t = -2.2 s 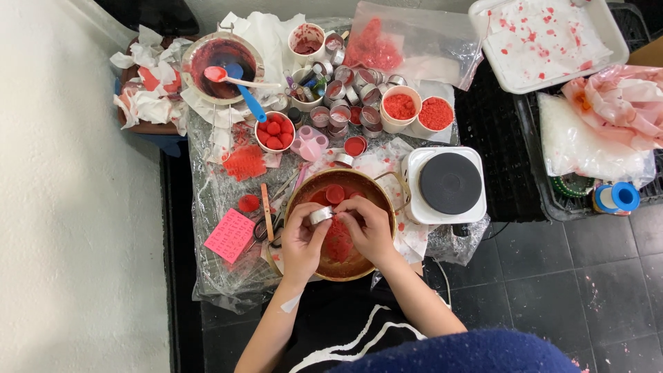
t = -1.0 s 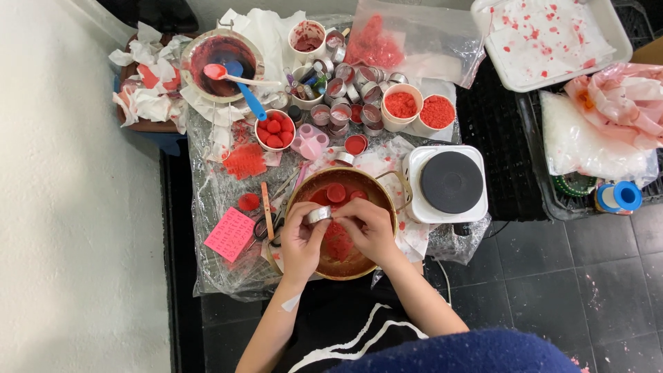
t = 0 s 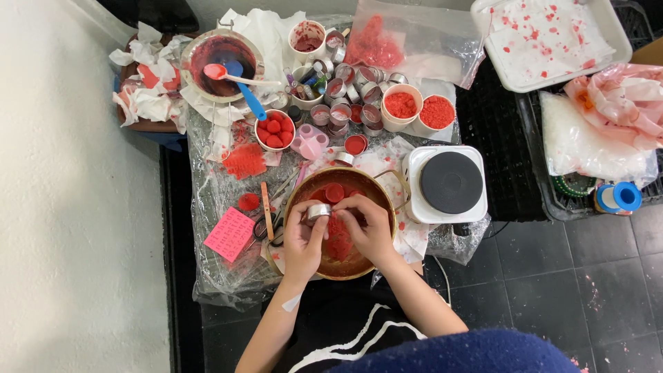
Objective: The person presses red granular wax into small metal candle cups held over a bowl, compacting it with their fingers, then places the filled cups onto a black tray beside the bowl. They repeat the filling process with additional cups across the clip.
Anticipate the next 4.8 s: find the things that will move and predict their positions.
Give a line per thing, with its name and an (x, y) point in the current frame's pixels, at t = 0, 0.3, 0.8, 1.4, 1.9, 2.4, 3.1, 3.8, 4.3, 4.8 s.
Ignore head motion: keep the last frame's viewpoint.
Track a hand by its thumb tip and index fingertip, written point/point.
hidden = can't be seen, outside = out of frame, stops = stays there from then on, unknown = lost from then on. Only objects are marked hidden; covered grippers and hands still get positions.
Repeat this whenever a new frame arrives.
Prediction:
metal tealight cup with red wax: (319, 210) (317, 210) (318, 214) (304, 205) (304, 206) (318, 219) (328, 214) (333, 209) (320, 214) (320, 213)
left hand: (325, 218)/(320, 206) (325, 218)/(319, 208) (329, 219)/(318, 209) (307, 210)/(298, 194) (301, 211)/(303, 195) (309, 214)/(322, 212) (337, 229)/(321, 203) (333, 223)/(327, 196) (333, 221)/(320, 196) (333, 221)/(309, 195)
right hand: (339, 213)/(338, 208) (337, 216)/(335, 209) (331, 224)/(336, 208) (348, 205)/(345, 213) (348, 204)/(333, 190) (337, 209)/(333, 210) (344, 205)/(334, 204) (345, 203)/(340, 201) (347, 199)/(345, 215) (350, 199)/(338, 209)

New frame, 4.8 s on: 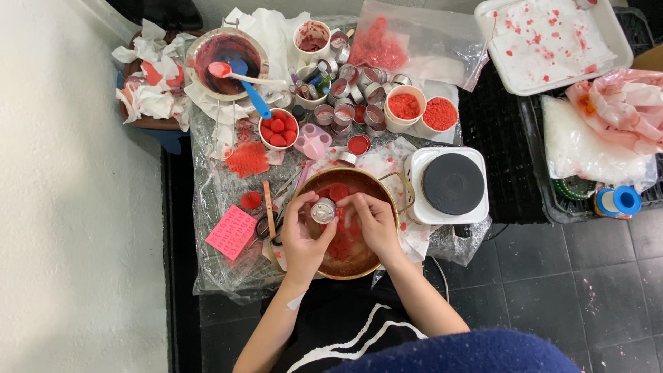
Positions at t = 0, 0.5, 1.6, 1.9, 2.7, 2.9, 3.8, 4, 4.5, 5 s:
metal tealight cup with red wax: (323, 211) (311, 204) (473, 174) stops
metal tealight cup with red wax: (347, 159) (347, 159) (347, 159) (347, 159) (359, 145) (354, 182) (353, 194) (356, 197) (356, 215) (463, 192)
left hand: (336, 220)/(313, 193) (313, 213)/(309, 191) (319, 224)/(313, 199) (311, 221)/(300, 193) (307, 218)/(301, 189) (340, 209)/(333, 175) (336, 201)/(329, 200) (340, 212)/(317, 214) (341, 207)/(344, 202) (336, 203)/(340, 184)
right hand: (353, 199)/(340, 208) (399, 192)/(387, 194) (470, 187)/(492, 156) (449, 177)/(468, 160) (364, 158)/(359, 136) (367, 187)/(346, 166) (360, 216)/(351, 181) (364, 218)/(355, 183) (364, 233)/(358, 200) (460, 205)/(468, 176)

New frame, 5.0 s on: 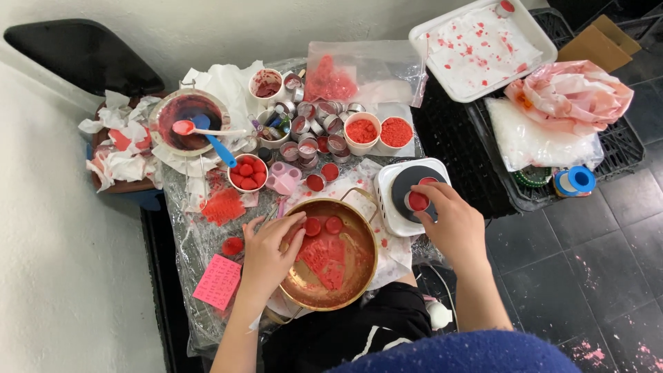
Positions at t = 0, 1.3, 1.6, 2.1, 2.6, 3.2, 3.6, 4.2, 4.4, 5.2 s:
metal tealight cup with red wax: (417, 201) (404, 253) stops
metal tealight cup with red wax: (504, 8) (504, 8) (504, 8) (504, 8) (504, 8) (480, 24) (477, 26) (450, 69) (425, 120) (278, 290)
left hand: (301, 231)/(302, 213) (371, 197)/(362, 196) (391, 162)/(392, 144) (439, 111)/(445, 87) (442, 105)/(434, 88) (445, 114)/(432, 98) (442, 119)/(429, 103) (396, 78)/(405, 93) (382, 121)/(396, 138) (296, 285)/(283, 257)
right hand: (416, 213)/(418, 186) (473, 189)/(473, 186) (496, 171)/(491, 162) (498, 68)/(500, 65) (470, 42)/(470, 38) (470, 40)/(473, 35) (455, 44)/(472, 34) (424, 96)/(429, 79) (411, 145)/(405, 125) (315, 262)/(296, 262)

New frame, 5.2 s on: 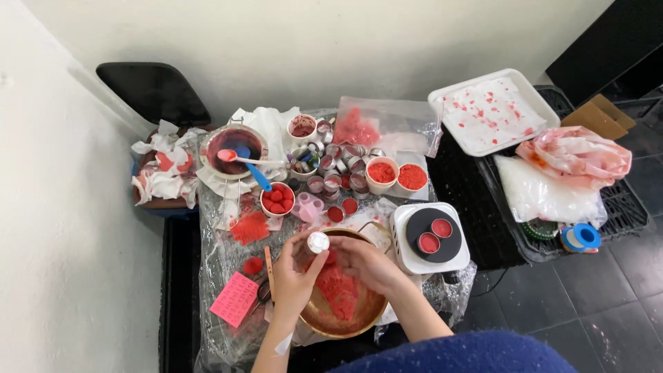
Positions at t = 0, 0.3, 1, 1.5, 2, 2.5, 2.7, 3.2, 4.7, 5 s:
metal tealight cup with red wax: (318, 242) (309, 249) (312, 256) (319, 254) (319, 251) (319, 253) (317, 252) (316, 255) stops
left hand: (328, 255)/(316, 231) (315, 251)/(315, 230) (331, 260)/(319, 236) (332, 260)/(324, 238) (331, 258)/(323, 238) (332, 260)/(326, 241) (331, 260)/(323, 239) (331, 260)/(323, 242) stops
right hand: (343, 239)/(326, 241) (348, 238)/(329, 234) (340, 255)/(336, 248) (340, 258)/(335, 250) (341, 259)/(335, 252) (341, 258)/(334, 251) (341, 258)/(335, 250) (340, 258)/(334, 252) (341, 259)/(333, 253) (344, 252)/(340, 248)

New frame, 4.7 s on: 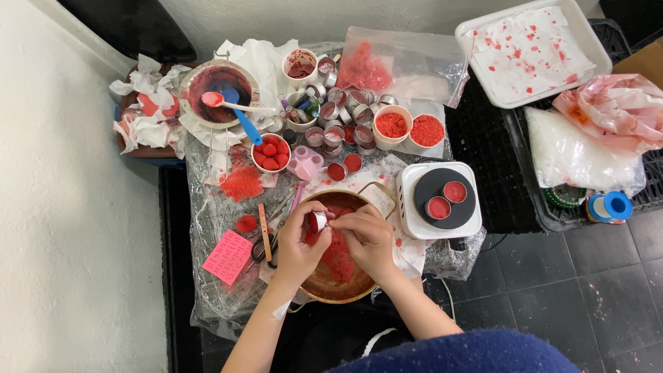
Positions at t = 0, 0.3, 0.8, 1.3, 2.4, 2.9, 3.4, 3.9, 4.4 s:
metal tealight cup with red wax: (318, 221) (322, 223) (304, 217) (314, 212) (319, 217) stops
left hand: (328, 228)/(322, 207) (336, 230)/(327, 210) (293, 216)/(314, 201) (318, 224)/(316, 199) (327, 227)/(321, 202) stops
right hand: (340, 228)/(333, 221) (344, 222)/(341, 216) (344, 218)/(344, 212) (344, 217)/(340, 213) (336, 228)/(333, 218) stops

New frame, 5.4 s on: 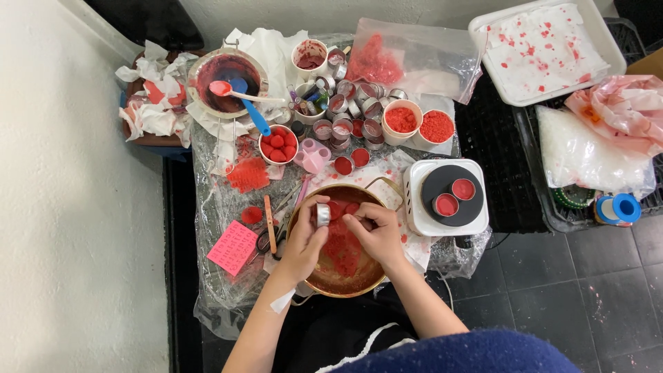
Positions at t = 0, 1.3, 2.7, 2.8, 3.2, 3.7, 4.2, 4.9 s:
left hand: (325, 229)/(328, 198) (333, 226)/(328, 198) (306, 219)/(317, 194) (302, 217)/(316, 193) (316, 220)/(316, 191) (316, 220)/(318, 193) (319, 221)/(319, 192) (324, 226)/(332, 207)
right hand: (346, 219)/(354, 224) (340, 218)/(338, 208) stops

